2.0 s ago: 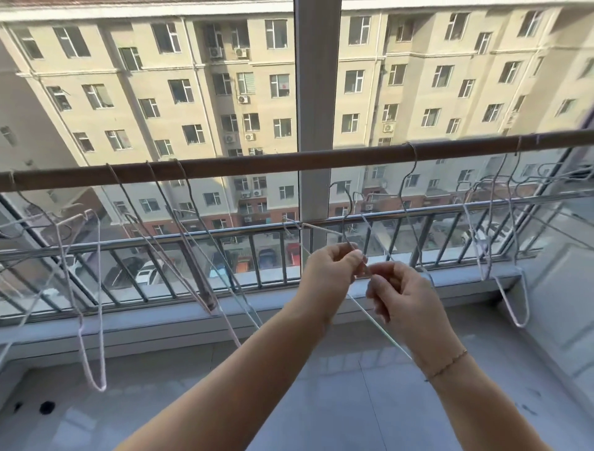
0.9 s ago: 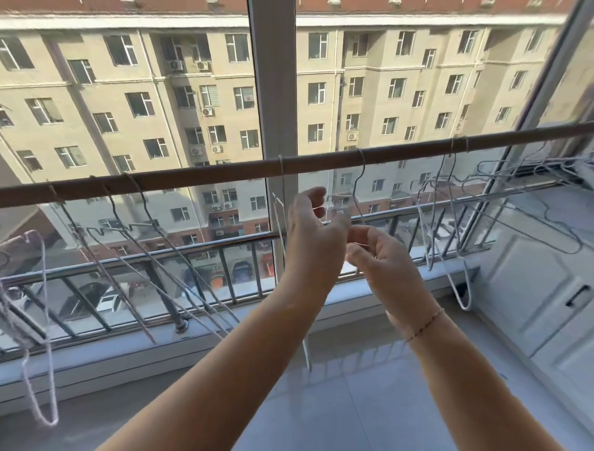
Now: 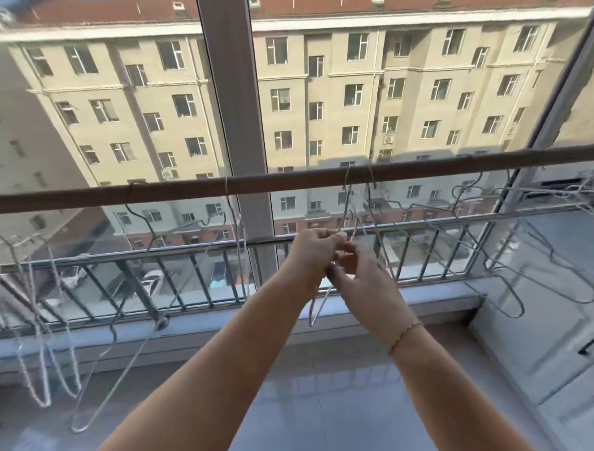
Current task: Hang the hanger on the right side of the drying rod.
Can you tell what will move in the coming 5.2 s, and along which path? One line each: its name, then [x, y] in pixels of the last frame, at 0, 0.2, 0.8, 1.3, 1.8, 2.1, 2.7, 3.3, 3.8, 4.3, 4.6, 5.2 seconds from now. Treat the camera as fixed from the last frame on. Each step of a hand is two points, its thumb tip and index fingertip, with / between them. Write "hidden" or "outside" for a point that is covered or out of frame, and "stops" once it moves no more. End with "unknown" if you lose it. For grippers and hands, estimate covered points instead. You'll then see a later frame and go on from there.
pale pink wire hanger: [336, 256] [328, 251] [303, 250] [290, 244] [288, 261] [283, 311] [311, 326] [314, 286] [268, 276] [270, 257] stops
white wire hanger: [382, 242] [382, 242] [382, 242] [382, 242] [382, 242] [382, 242] [382, 242] [382, 242] [382, 242] [382, 242] [384, 278] [372, 279]
left hand: [344, 235]/[350, 239] [342, 229]/[349, 231] [302, 226]/[315, 224] [282, 214]/[298, 212] [279, 226]/[294, 226] [287, 278]/[303, 280] [289, 306]/[284, 298] [313, 246]/[317, 239] [264, 239]/[268, 236] [348, 226]/[339, 208] [383, 240]/[389, 245] [367, 227]/[372, 225]
right hand: [327, 259]/[337, 241] [320, 256]/[335, 239] [305, 251]/[309, 248] [310, 254]/[308, 249] [302, 268]/[298, 271] [313, 294]/[316, 282] [348, 312]/[345, 318] [317, 271]/[303, 263] [268, 263]/[256, 258] [386, 244]/[390, 227] [382, 269]/[380, 274] [370, 260]/[367, 269]

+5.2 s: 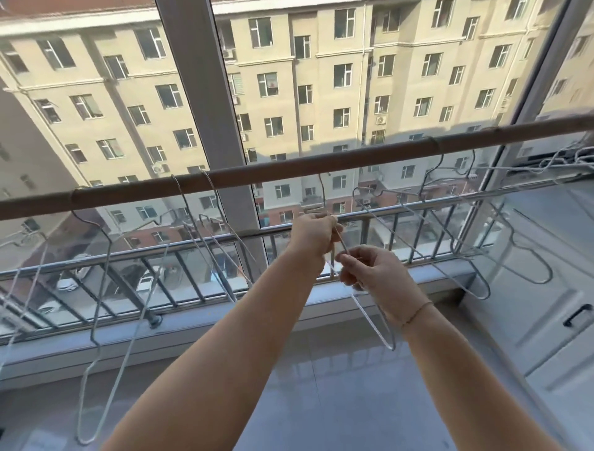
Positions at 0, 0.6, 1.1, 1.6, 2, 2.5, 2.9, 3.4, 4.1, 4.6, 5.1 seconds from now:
white wire hanger: [348, 270] [350, 289] [366, 312] [340, 277] [296, 291] [269, 269] stops
thin white wire hanger: hidden hidden hidden hidden hidden [465, 221] [465, 221] [492, 213] [487, 236] [494, 267] [517, 223]
left hand: [335, 219]/[340, 217] [329, 286]/[346, 286] [335, 274]/[330, 268] [328, 226]/[338, 224] [281, 236]/[281, 237] [354, 219]/[335, 189] [477, 193]/[456, 174] [496, 190]/[474, 176] [482, 244]/[497, 240] [471, 242]/[464, 235] [496, 180]/[495, 178]
right hand: [337, 253]/[335, 263] [375, 282]/[368, 257] [387, 303]/[383, 312] [328, 250]/[318, 246] [275, 256]/[267, 258] [374, 231]/[366, 222] [502, 210]/[498, 197] [495, 215]/[491, 219] [506, 247]/[498, 222] [525, 253]/[521, 263] [508, 197]/[497, 197]

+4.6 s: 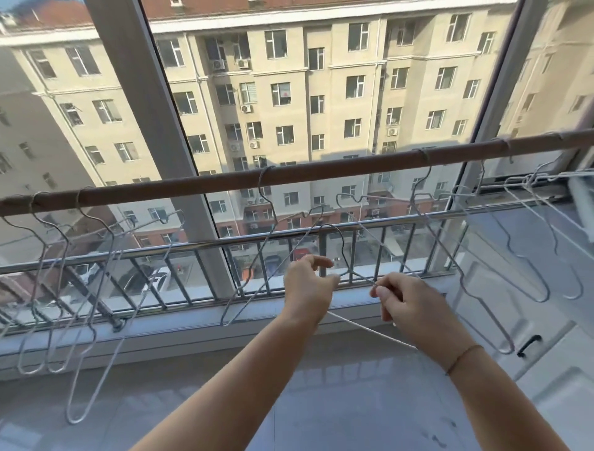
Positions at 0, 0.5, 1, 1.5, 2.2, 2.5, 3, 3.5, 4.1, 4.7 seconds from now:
thin white wire hanger: [348, 298] [344, 257] [312, 262] [336, 249] stops
pale wire hanger: hidden hidden hidden hidden [500, 226] [490, 224] [460, 269] [451, 269] [497, 277] [499, 236]
left hand: [338, 270]/[334, 262] [332, 213]/[336, 210] [348, 230]/[311, 209] [491, 220]/[464, 186] [503, 201]/[497, 196] [473, 199]/[486, 197] [466, 247]/[469, 242] [444, 263]/[453, 263] [485, 245]/[475, 242] [484, 188]/[491, 194]
right hand: [378, 286]/[372, 296] [335, 230]/[323, 230] [323, 250]/[318, 254] [484, 215]/[479, 207] [506, 228]/[500, 230] [489, 224]/[492, 224] [488, 248]/[477, 240] [475, 259]/[466, 243] [511, 265]/[506, 271] [498, 213]/[484, 215]

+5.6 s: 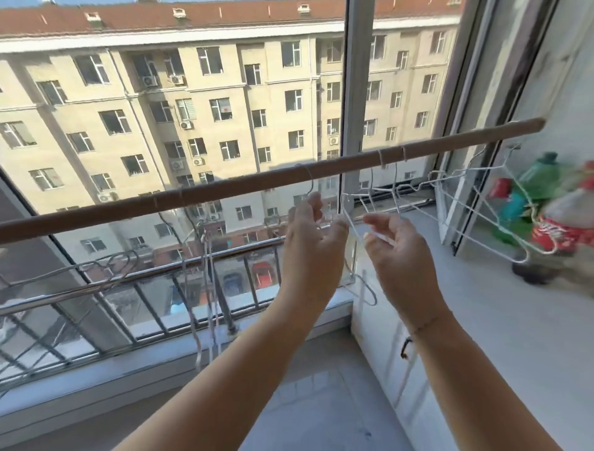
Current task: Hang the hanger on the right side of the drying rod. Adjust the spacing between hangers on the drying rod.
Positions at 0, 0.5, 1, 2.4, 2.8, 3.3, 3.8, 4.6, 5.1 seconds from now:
whitish green wire hanger: [367, 232] [399, 250] [394, 235] [445, 270] [399, 256] [407, 231] stops
grey wire hanger: [404, 219] [404, 219] [404, 219] [404, 219] [404, 219] [404, 219] [423, 240] [404, 263] [402, 268]
left hand: [343, 213]/[323, 189] [381, 220]/[382, 222] [361, 201]/[369, 208] [390, 229]/[391, 228] [339, 210]/[349, 211] [361, 202]/[331, 182] [408, 212]/[413, 214] [388, 231]/[392, 230] [393, 264]/[404, 257]
right hand: [366, 229]/[362, 213] [376, 252]/[373, 230] [380, 218]/[367, 219] [396, 237]/[389, 250] [346, 216]/[337, 230] [410, 205]/[401, 198] [438, 232]/[429, 236] [416, 244]/[411, 244] [421, 251]/[405, 230]

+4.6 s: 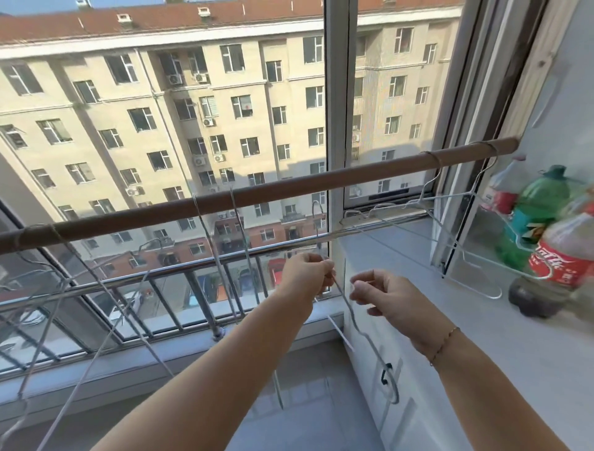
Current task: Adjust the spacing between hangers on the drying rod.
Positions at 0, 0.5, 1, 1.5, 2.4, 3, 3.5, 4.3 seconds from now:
pinkish white wire hanger: [218, 270] [218, 270] [218, 270] [218, 270] [218, 270] [218, 270] [218, 270] [195, 306]
whitish green wire hanger: [255, 288] [255, 288] [255, 288] [255, 288] [255, 288] [255, 288] [255, 288] [231, 294]
grey wire hanger: [343, 302] [339, 310] [366, 311] [354, 297] [306, 296] [420, 269] [438, 263] [327, 307]
white notched wire hanger: [422, 232] [422, 232] [422, 232] [422, 232] [422, 232] [438, 236] [427, 237] [427, 237]
left hand: [330, 263]/[332, 263] [330, 302]/[342, 296] [347, 262]/[342, 267] [332, 222]/[338, 228] [310, 243]/[317, 249] [379, 226]/[386, 231] [375, 229]/[380, 231] [189, 271]/[195, 268]
right hand: [353, 283]/[349, 283] [365, 288]/[352, 262] [377, 293]/[367, 299] [331, 233]/[321, 242] [431, 215]/[431, 206] [447, 220]/[441, 222] [467, 202]/[462, 194] [215, 278]/[213, 285]

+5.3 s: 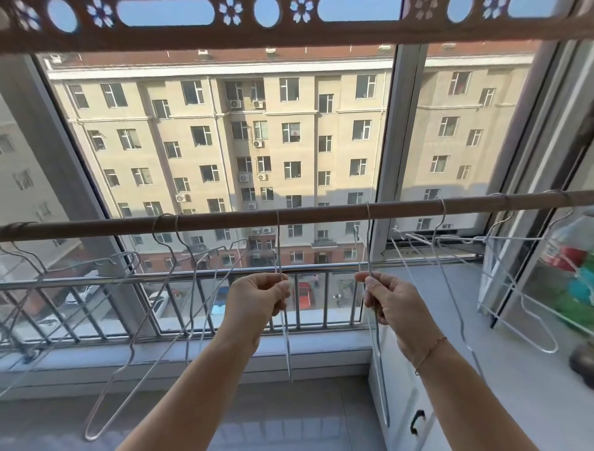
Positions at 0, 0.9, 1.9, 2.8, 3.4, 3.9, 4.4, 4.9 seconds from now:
pinkish white wire hanger: [283, 298] [302, 304] [115, 332] [169, 328] [155, 331] [157, 335] [155, 331] [124, 328]
whitish green wire hanger: [373, 302] [363, 314] [194, 310] [241, 301] [223, 304] [231, 302] [229, 294] [177, 279]
left hand: [287, 283]/[291, 281] [303, 288]/[303, 285] [144, 288]/[141, 298] [186, 287]/[192, 290] [177, 284]/[179, 286] [180, 289]/[183, 291] [173, 288]/[178, 289] [37, 273]/[41, 270]
right hand: [368, 277]/[353, 276] [365, 282]/[356, 287] [168, 291]/[183, 288] [236, 281]/[231, 283] [228, 282]/[218, 284] [238, 283]/[232, 285] [241, 277]/[236, 281] [138, 269]/[144, 259]

